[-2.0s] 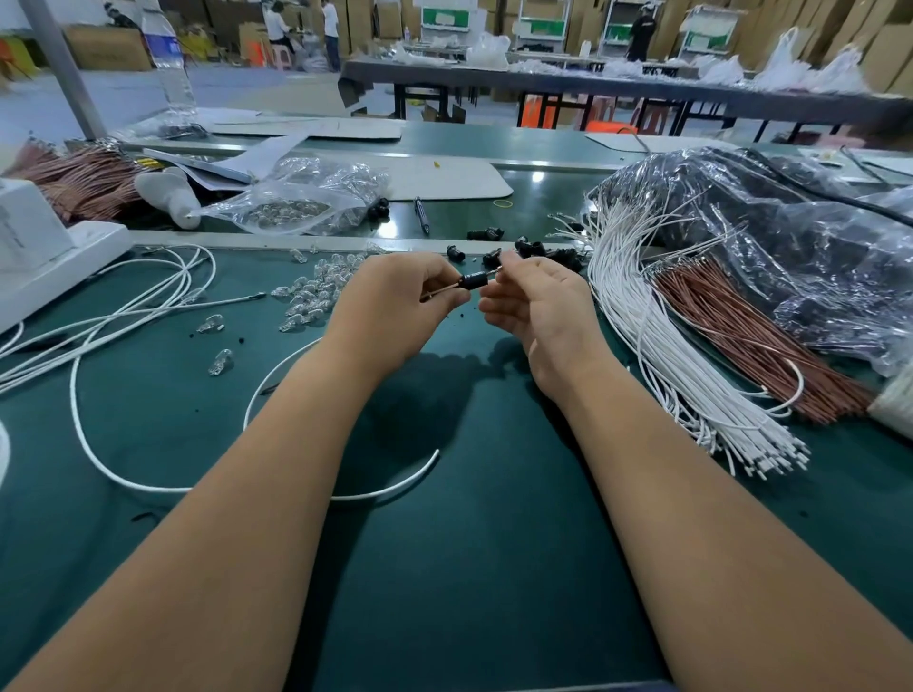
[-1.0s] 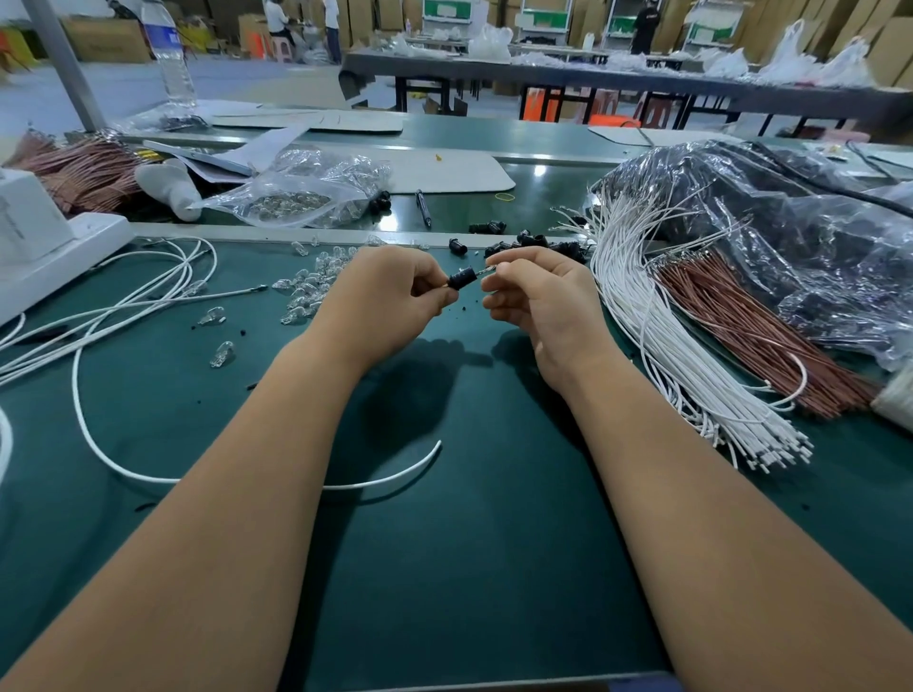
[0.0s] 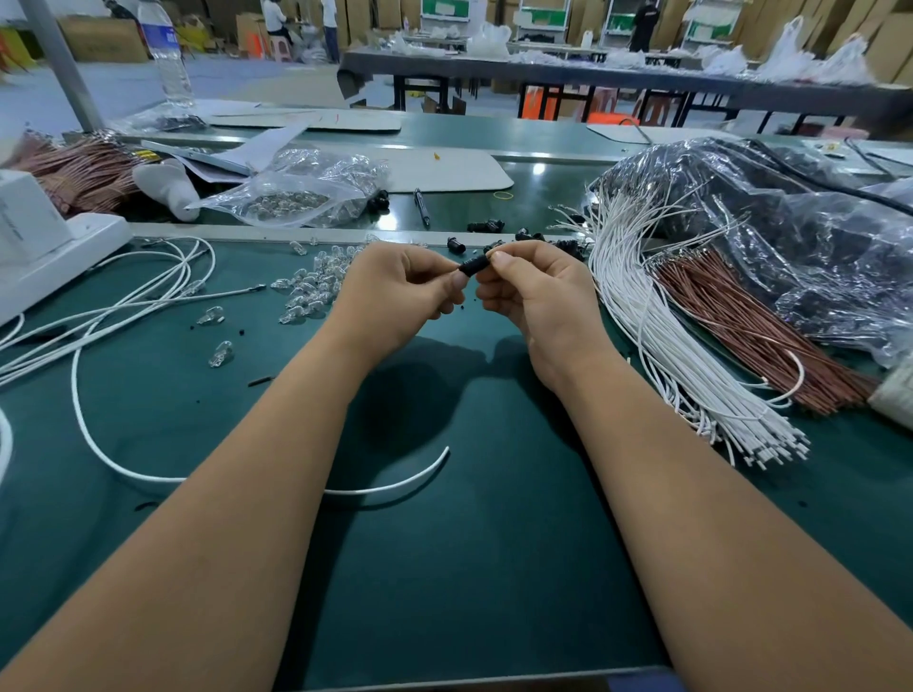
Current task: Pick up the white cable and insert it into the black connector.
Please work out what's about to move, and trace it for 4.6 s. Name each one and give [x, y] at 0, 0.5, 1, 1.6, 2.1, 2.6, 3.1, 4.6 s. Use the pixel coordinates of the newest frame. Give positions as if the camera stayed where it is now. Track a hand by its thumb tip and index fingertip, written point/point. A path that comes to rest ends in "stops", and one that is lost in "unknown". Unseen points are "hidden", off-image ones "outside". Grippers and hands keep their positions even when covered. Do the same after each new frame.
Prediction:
black connector: [475, 264] [462, 267] [462, 283] [343, 238] [401, 230] [445, 270] [456, 281] [465, 289]
white cable: [330, 492] [325, 491] [319, 491] [302, 458] [324, 467] [324, 472] [324, 472] [322, 483]
brown wire: [268, 380] [255, 388] [253, 376] [203, 390] [246, 378] [257, 371] [259, 367] [272, 361]
small clear bulb: hidden hidden hidden hidden [445, 318] [471, 284] [475, 275] [481, 285]
left hand: [456, 278]/[465, 286] [450, 274]/[449, 287] [451, 297]/[461, 287] [331, 251]/[339, 257] [389, 251]/[407, 254] [430, 276]/[438, 292] [440, 287]/[446, 301] [448, 294]/[458, 310]
right hand: [496, 259]/[490, 260] [472, 279]/[480, 281] [471, 278]/[472, 270] [399, 331]/[388, 271] [443, 314]/[422, 312] [476, 280]/[473, 275] [484, 263]/[472, 269] [478, 270]/[493, 289]

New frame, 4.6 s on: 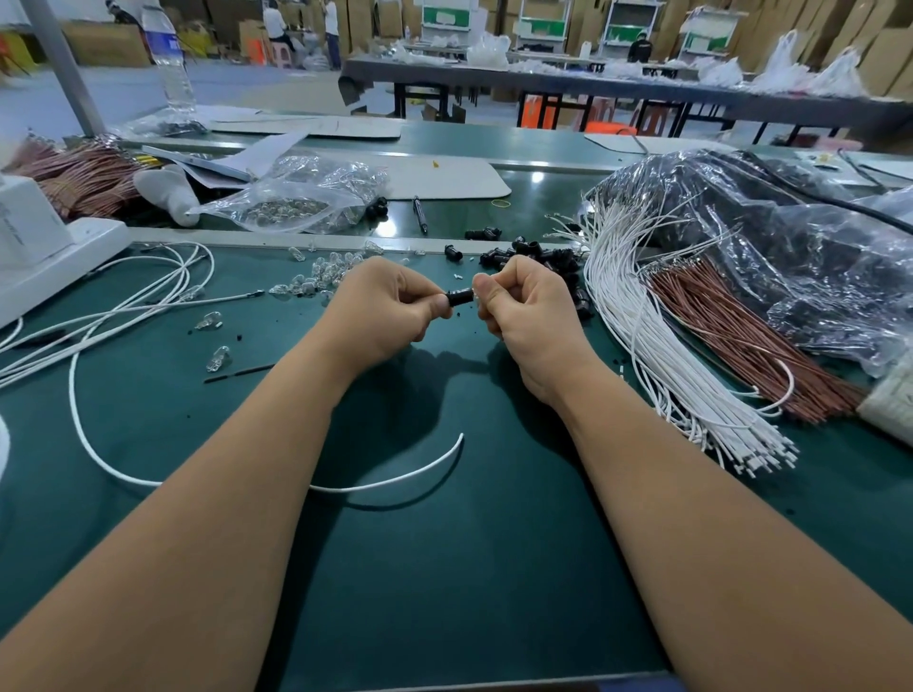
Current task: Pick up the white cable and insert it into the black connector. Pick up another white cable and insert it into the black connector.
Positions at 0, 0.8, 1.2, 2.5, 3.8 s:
black connector: [461, 297] [464, 279] [457, 275] [454, 277] [273, 163]
white cable: [317, 488] [310, 502] [304, 504] [321, 494] outside
brown wire: [268, 367] [260, 370] [261, 372] [259, 380] [206, 178]
small clear bulb: [476, 293] [478, 273] [470, 268] hidden hidden
left hand: [444, 301]/[454, 317] [445, 281]/[458, 299] [444, 275]/[455, 293] [440, 277]/[452, 288] [171, 189]/[198, 200]
right hand: [474, 278]/[488, 296] [489, 252]/[480, 275] [458, 284]/[466, 263] [474, 263]/[471, 263] [347, 283]/[327, 274]

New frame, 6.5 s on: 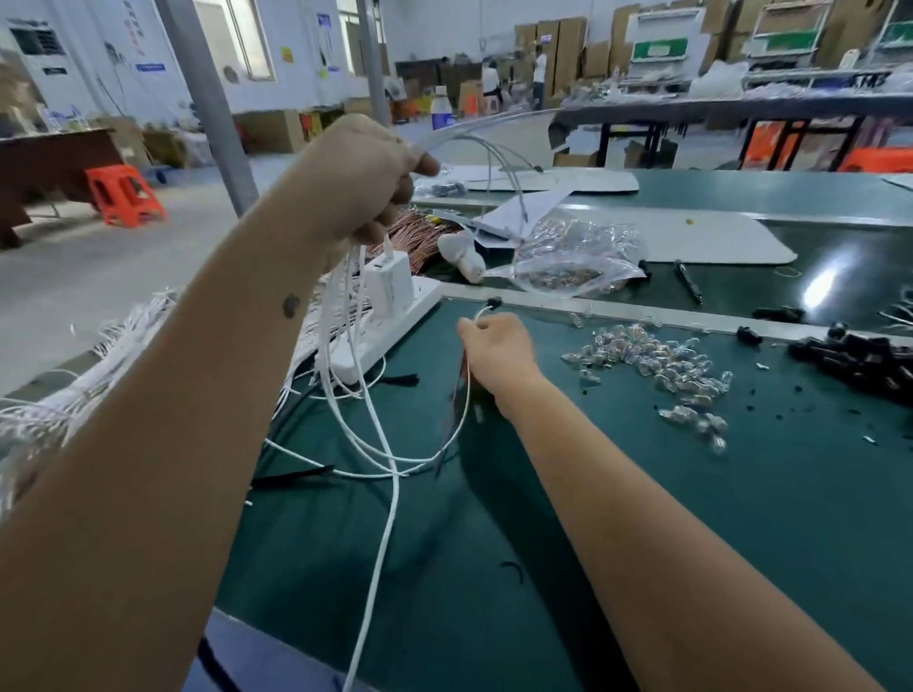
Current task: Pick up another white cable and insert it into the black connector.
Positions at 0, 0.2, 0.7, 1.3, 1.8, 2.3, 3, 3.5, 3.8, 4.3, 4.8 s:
black connector: [494, 302] [456, 328] stops
white cable: [435, 457] [390, 423] stops
bunch of white cables: [357, 235] [413, 241] [874, 313] outside hidden hidden hidden hidden hidden hidden hidden
white cable: hidden hidden hidden hidden outside outside outside [876, 285] [692, 497] [822, 363] [761, 387]
black connector: hidden hidden hidden hidden hidden hidden [820, 351] [793, 308] [773, 332] [797, 371] [714, 379]
left hand: [415, 152]/[436, 183] [474, 169]/[492, 201] [866, 153]/outside [902, 405]/outside [860, 377]/outside [797, 403]/[823, 365] [810, 390]/[802, 379] [790, 308]/[796, 315] [771, 335]/[782, 345] [790, 370]/[803, 389] [709, 371]/[707, 395]
right hand: [465, 320]/[476, 347] [485, 310]/[485, 328] [884, 198]/[758, 248] outside outside outside [899, 410]/[862, 405] [849, 418]/[801, 386] [838, 434]/[802, 433] [890, 389]/[881, 357] outside

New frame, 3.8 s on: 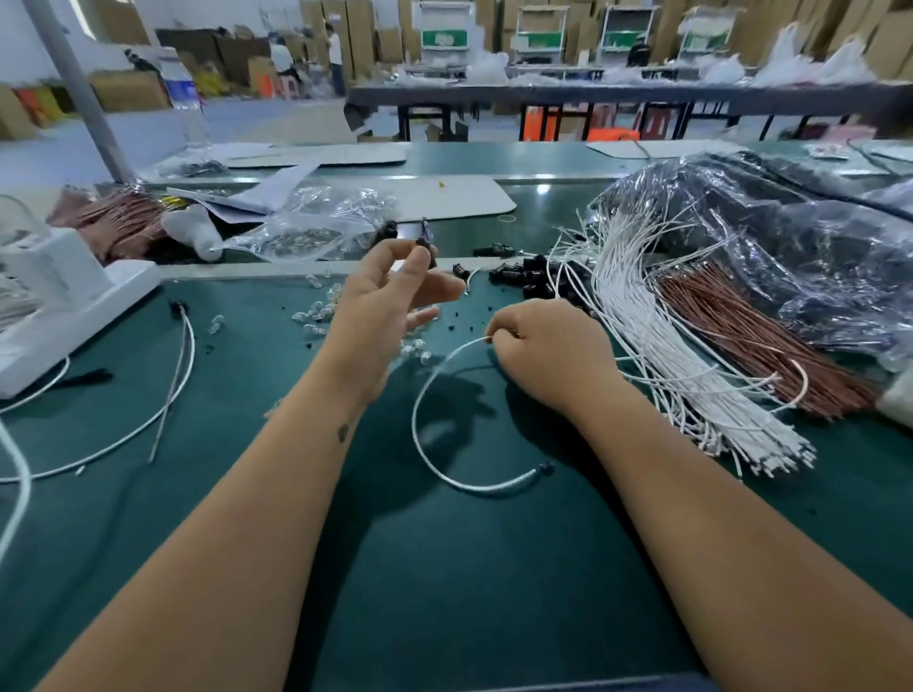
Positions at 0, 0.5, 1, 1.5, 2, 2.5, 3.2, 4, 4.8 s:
white cable: [417, 414] [479, 273] [444, 303] [464, 313] [460, 302] [455, 302] [467, 302] [468, 310] [453, 303]
black connector: [425, 250] [460, 282] [410, 304] [423, 298] [417, 299] [429, 281] [447, 290] [456, 299] [459, 306]
left hand: [425, 253]/[434, 260] [456, 282]/[466, 297] [406, 298]/[407, 320] [435, 302]/[424, 305] [429, 304]/[415, 295] [427, 284]/[429, 262] [441, 304]/[445, 280] [451, 307]/[448, 279] [459, 316]/[442, 269]
right hand: [504, 329]/[489, 336] [526, 285]/[520, 262] [603, 254]/[580, 242] [515, 250]/[489, 279] [492, 281]/[485, 299] [483, 294]/[470, 266] [464, 301]/[459, 302] [475, 299]/[477, 269] [483, 312]/[462, 255]

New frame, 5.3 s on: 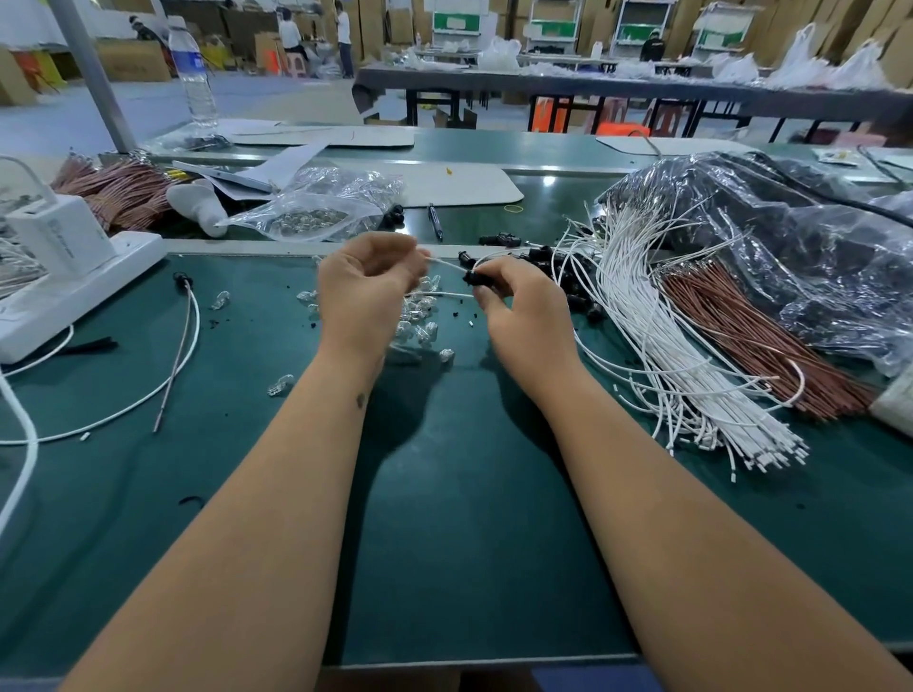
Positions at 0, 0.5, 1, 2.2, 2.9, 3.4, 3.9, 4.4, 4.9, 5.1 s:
white cable: [448, 293] [412, 258] [436, 245] [239, 320] [230, 330] [241, 359] [248, 364] [273, 369] [269, 389] [266, 390]
black connector: [479, 278] [493, 271] [496, 259] [472, 287] [443, 280] [441, 287] [448, 293] [460, 286] [465, 289] [470, 290]
left hand: [424, 263]/[420, 247] [302, 290]/[326, 264] [400, 232]/[396, 236] [455, 286]/[459, 281] [424, 278]/[431, 281] [425, 282]/[432, 288] [430, 290]/[435, 292] [442, 283]/[446, 282] [446, 288]/[451, 286] [451, 291]/[454, 291]
right hand: [479, 289]/[471, 278] [495, 279]/[488, 269] [497, 268]/[491, 256] [470, 294]/[457, 286] [479, 288]/[477, 286] [479, 290]/[472, 285] [484, 283]/[478, 289] [498, 284]/[490, 292] [494, 282]/[488, 289] [488, 287]/[483, 292]

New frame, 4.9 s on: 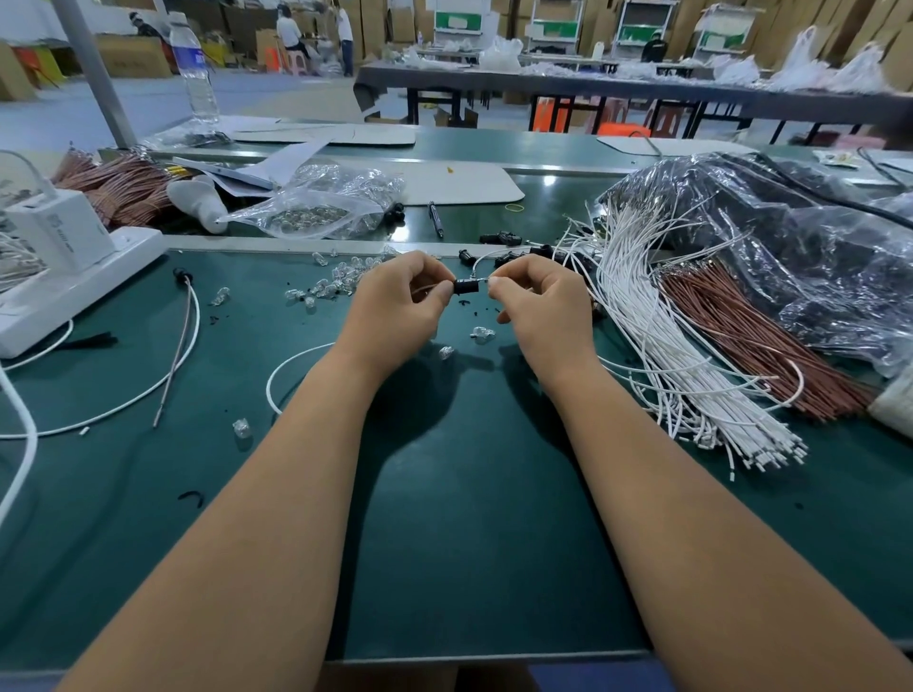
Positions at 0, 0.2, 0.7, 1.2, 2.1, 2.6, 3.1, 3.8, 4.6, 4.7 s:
white cable: [268, 385] [265, 386] [259, 395] [280, 396] [435, 424] [434, 424] [434, 418] [440, 414] stops
black connector: [465, 287] [470, 288] [467, 297] [468, 292] [518, 296] [519, 302] [456, 256] [457, 237] [460, 252] [458, 259]
brown wire: hidden hidden hidden hidden hidden [692, 288] [538, 225] [547, 240] [527, 259] [536, 259]
left hand: [447, 286]/[451, 283] [452, 289]/[455, 289] [451, 294]/[454, 297] [467, 283]/[466, 290] [505, 296]/[503, 296] [504, 299]/[504, 304] [442, 257]/[447, 271] [442, 246]/[443, 246] [448, 260]/[447, 264] [443, 265]/[443, 270]
right hand: [494, 280]/[488, 287] [488, 285]/[483, 290] [484, 293]/[480, 298] [473, 282]/[474, 274] [698, 289]/[702, 239] [692, 316]/[692, 307] [539, 226]/[530, 224] [548, 235]/[548, 229] [481, 271]/[478, 278] [513, 259]/[506, 267]

